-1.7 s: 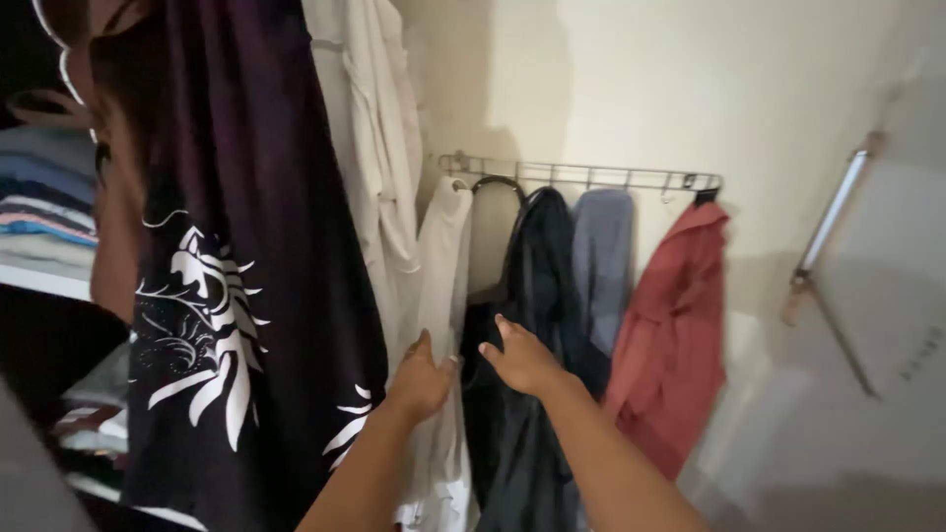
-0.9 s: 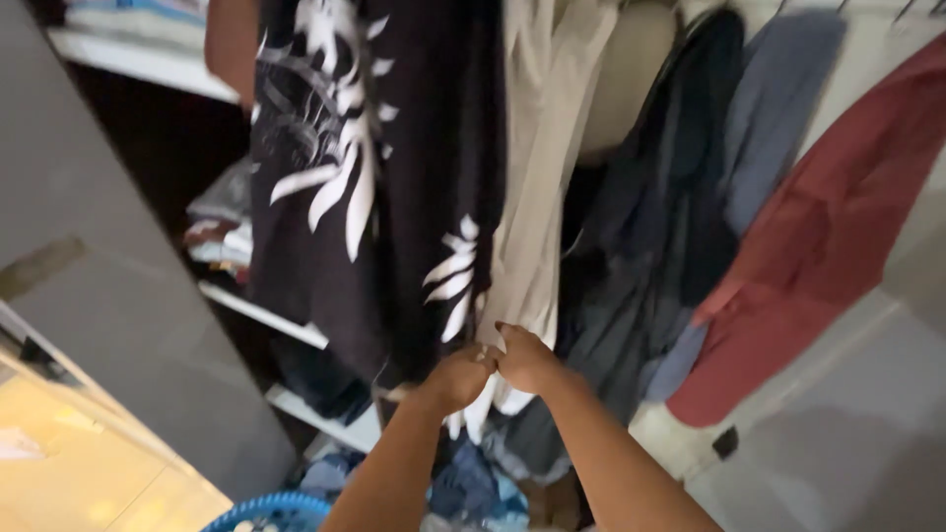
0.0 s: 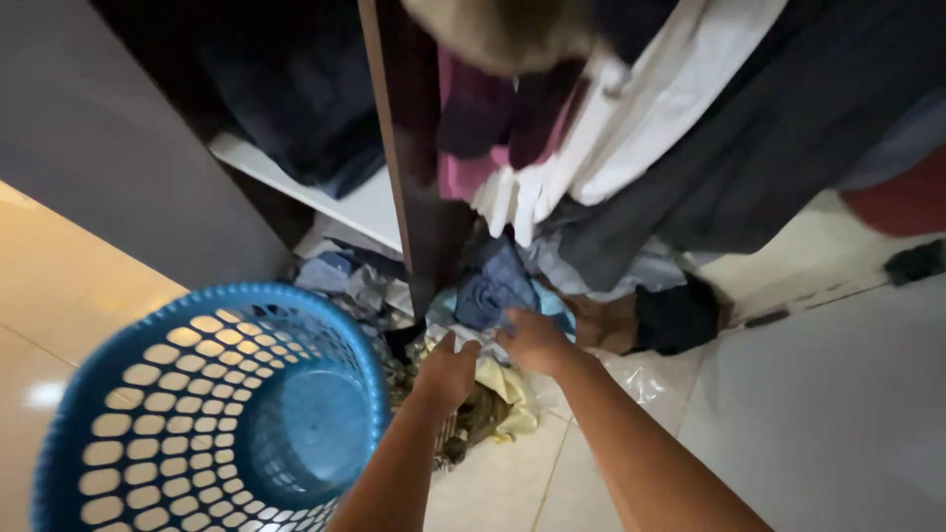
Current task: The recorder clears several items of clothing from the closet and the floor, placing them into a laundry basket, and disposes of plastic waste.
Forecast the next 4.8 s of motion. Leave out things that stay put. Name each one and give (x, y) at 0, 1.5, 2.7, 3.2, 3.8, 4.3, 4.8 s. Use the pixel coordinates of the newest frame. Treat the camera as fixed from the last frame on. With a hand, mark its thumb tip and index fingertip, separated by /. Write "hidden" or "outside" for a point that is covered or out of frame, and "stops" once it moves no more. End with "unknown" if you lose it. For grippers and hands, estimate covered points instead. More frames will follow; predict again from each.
olive striped cloth: (476, 414) (427, 438) (172, 161) outside (7, 473) (172, 504) (178, 485)
left hand: (474, 342)/(450, 334) (367, 447)/(315, 427) (49, 252)/(14, 202) outside outside (8, 516)/outside (252, 323)/(229, 294)
right hand: (497, 332)/(509, 308) (456, 443)/(454, 416) (235, 111)/(218, 114) outside outside (2, 476)/(10, 462) (265, 306)/(266, 303)

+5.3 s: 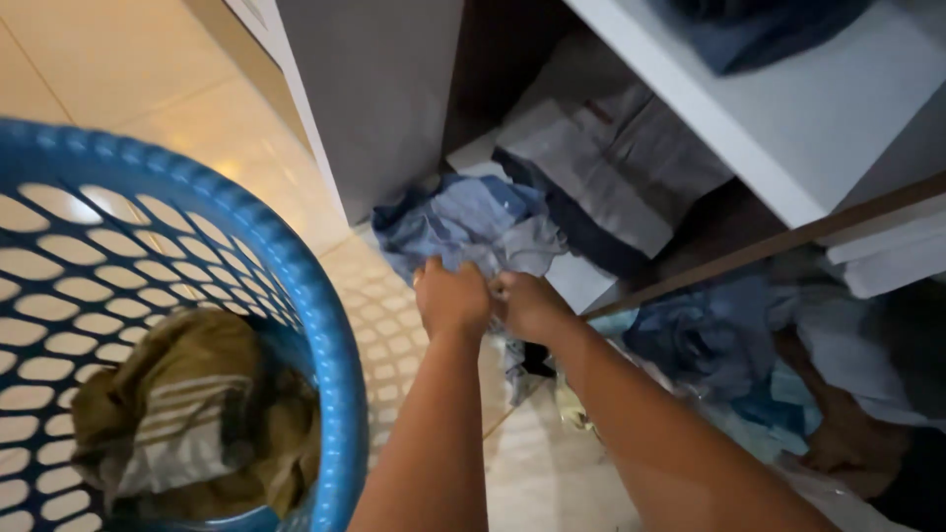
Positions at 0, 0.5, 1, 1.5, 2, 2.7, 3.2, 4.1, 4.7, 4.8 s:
light blue and grey clothes bundle: (466, 229) (465, 236) (463, 242) (456, 183) hidden outside (72, 463) stops
pale yellow and white garment: (579, 402) (579, 402) (579, 402) (579, 402) (579, 402) (579, 402) (579, 402) (632, 407) (713, 458) (723, 458)
left hand: (464, 266)/(438, 260) (455, 285)/(435, 277) (458, 321)/(423, 283) (474, 213)/(368, 126) unknown
right hand: (489, 303)/(495, 294) (472, 312)/(475, 309) (490, 293)/(493, 288) (526, 103)/(509, 84) outside outside (72, 267)/(67, 178) (654, 452)/(657, 425) (846, 451)/(831, 462) (935, 454)/(911, 466)

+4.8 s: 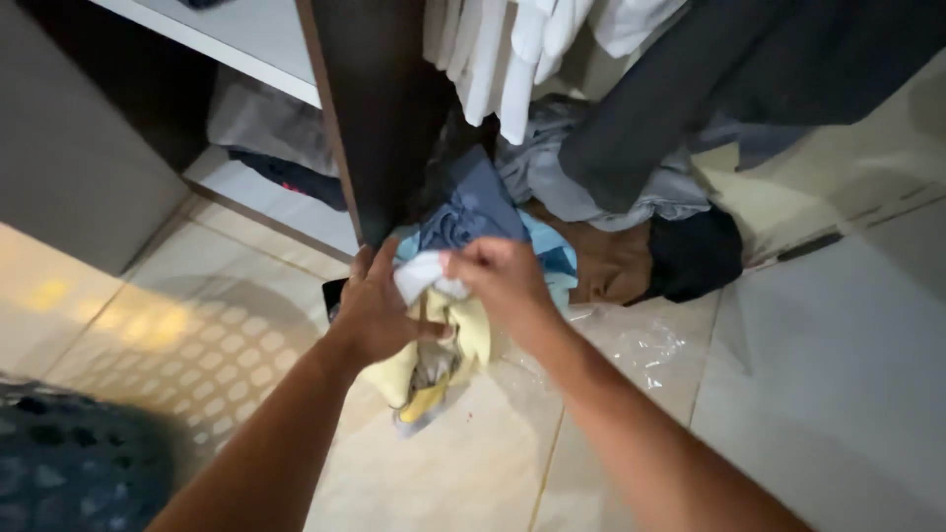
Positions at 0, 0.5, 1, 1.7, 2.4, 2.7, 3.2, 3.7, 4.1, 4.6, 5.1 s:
pale yellow and white garment: (432, 328) (256, 230) outside outside stops
blue and aqua clothes bundle: (480, 219) (480, 219) (480, 219) (480, 219) (480, 219) (480, 219) (486, 243) (488, 232) (497, 218) (460, 70) outside
left hand: (437, 333)/(383, 225) (111, 122)/(135, 102) unknown
right hand: (441, 258)/(447, 273) (92, 123)/outside outside outside (392, 222)/(401, 227) (533, 246)/(535, 245) (521, 269)/(557, 242) (535, 260)/(551, 239) (549, 178)/(558, 157) outside unknown

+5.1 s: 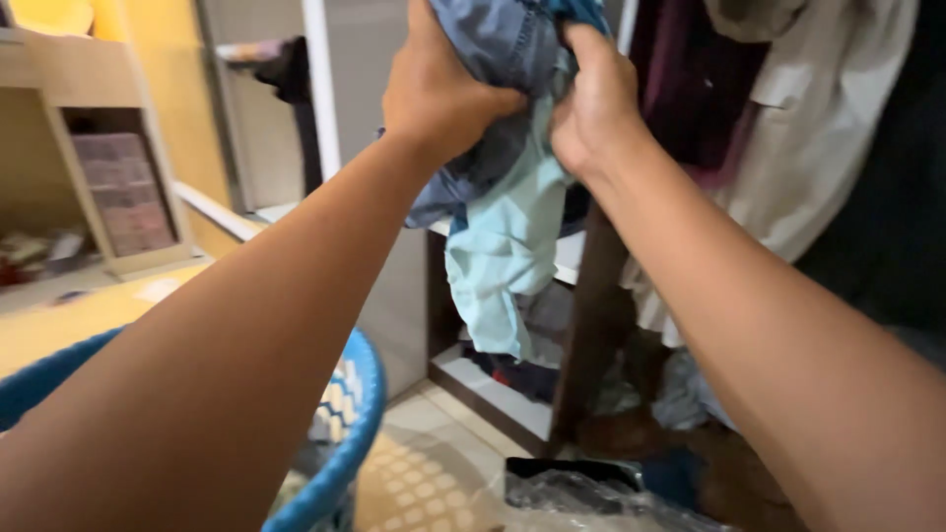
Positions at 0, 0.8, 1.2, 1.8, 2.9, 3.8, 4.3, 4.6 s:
blue and aqua clothes bundle: (503, 163) (86, 328) (158, 444) (215, 483) stops
grey drawstring shorts: (687, 392) (687, 392) (687, 392) (687, 392) (722, 397) (737, 428) (682, 435) (640, 468)
left hand: (523, 109)/outside (118, 243)/outside (161, 398)/(87, 357) (266, 330)/(252, 311) (680, 423)/(663, 397) (655, 461)/(655, 397) (610, 456)/(591, 456) (571, 449)/(551, 438)
right hand: (567, 26)/(553, 8) (132, 251)/(168, 191) (185, 378)/(209, 333) (272, 379)/(277, 356) (703, 431)/(717, 414) (665, 466)/(653, 440) (676, 506)/(684, 418) (702, 474)/(690, 425)

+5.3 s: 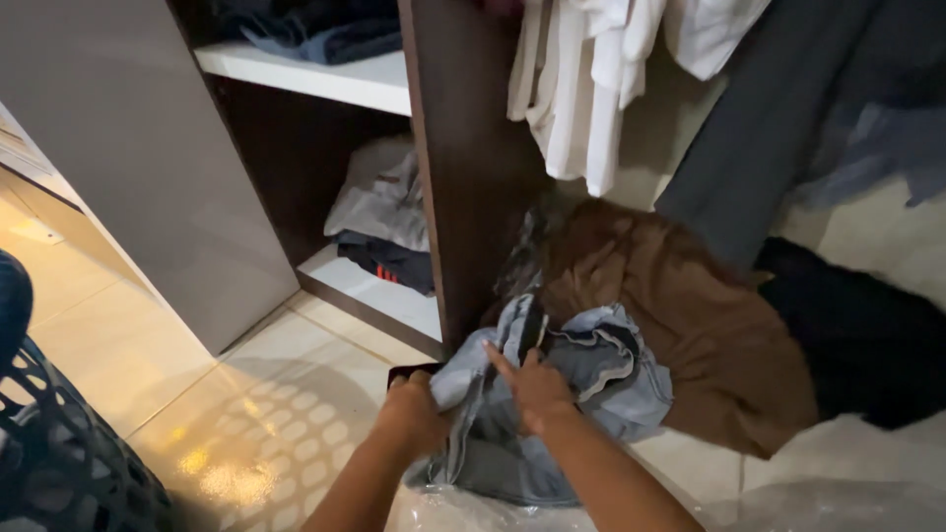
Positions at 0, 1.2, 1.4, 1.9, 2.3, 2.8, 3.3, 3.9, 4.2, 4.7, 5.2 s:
grey drawstring shorts: (532, 399) (390, 385) (224, 261) outside outside outside stops
brown garment: (687, 325) (687, 325) (687, 325) (687, 325) (687, 325) (687, 325) (687, 325) (647, 295) (630, 297) (603, 288) (494, 172)
left hand: (449, 415)/(426, 379) (379, 278)/(369, 225) (139, 123)/(112, 85) unknown
right hand: (528, 416)/(493, 345) (370, 331)/(339, 232) (263, 311)/(210, 45) outside outside outside (514, 232)/(510, 235) (683, 332)/(777, 289) (657, 327)/(659, 323) (566, 220)/(568, 223) (496, 293)/(499, 254)

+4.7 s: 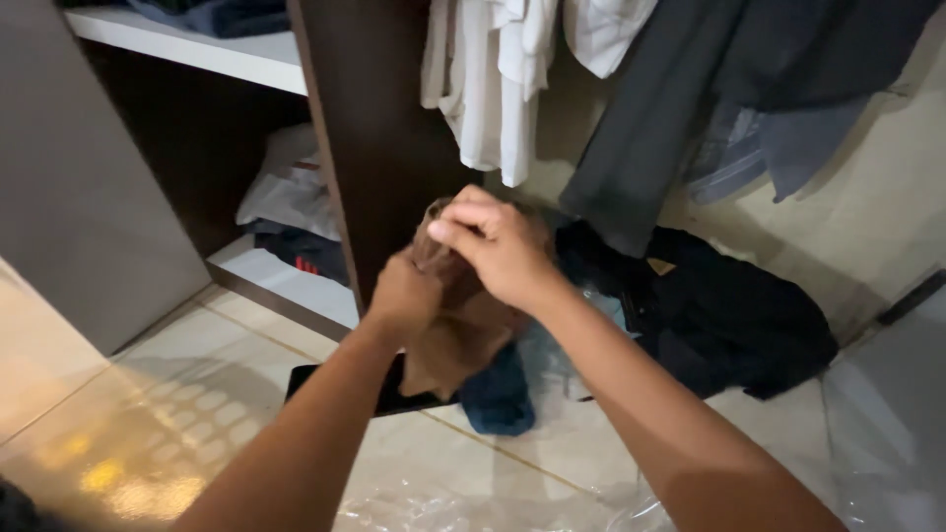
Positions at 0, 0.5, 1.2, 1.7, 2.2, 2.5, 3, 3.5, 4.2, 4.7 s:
brown garment: (466, 303) (226, 190) hidden hidden hidden outside outside stops
small dark teal cloth: (497, 392) (497, 392) (497, 392) (497, 392) (497, 392) (497, 392) (497, 392) (497, 392) (481, 355) (361, 299)
left hand: (467, 271)/(448, 247) (205, 27)/(249, 29) unknown
right hand: (435, 228)/(441, 230) (375, 306)/(386, 261) outside outside outside outside outside (315, 314)/(325, 291) (491, 408)/(500, 340) (413, 271)/(406, 249)

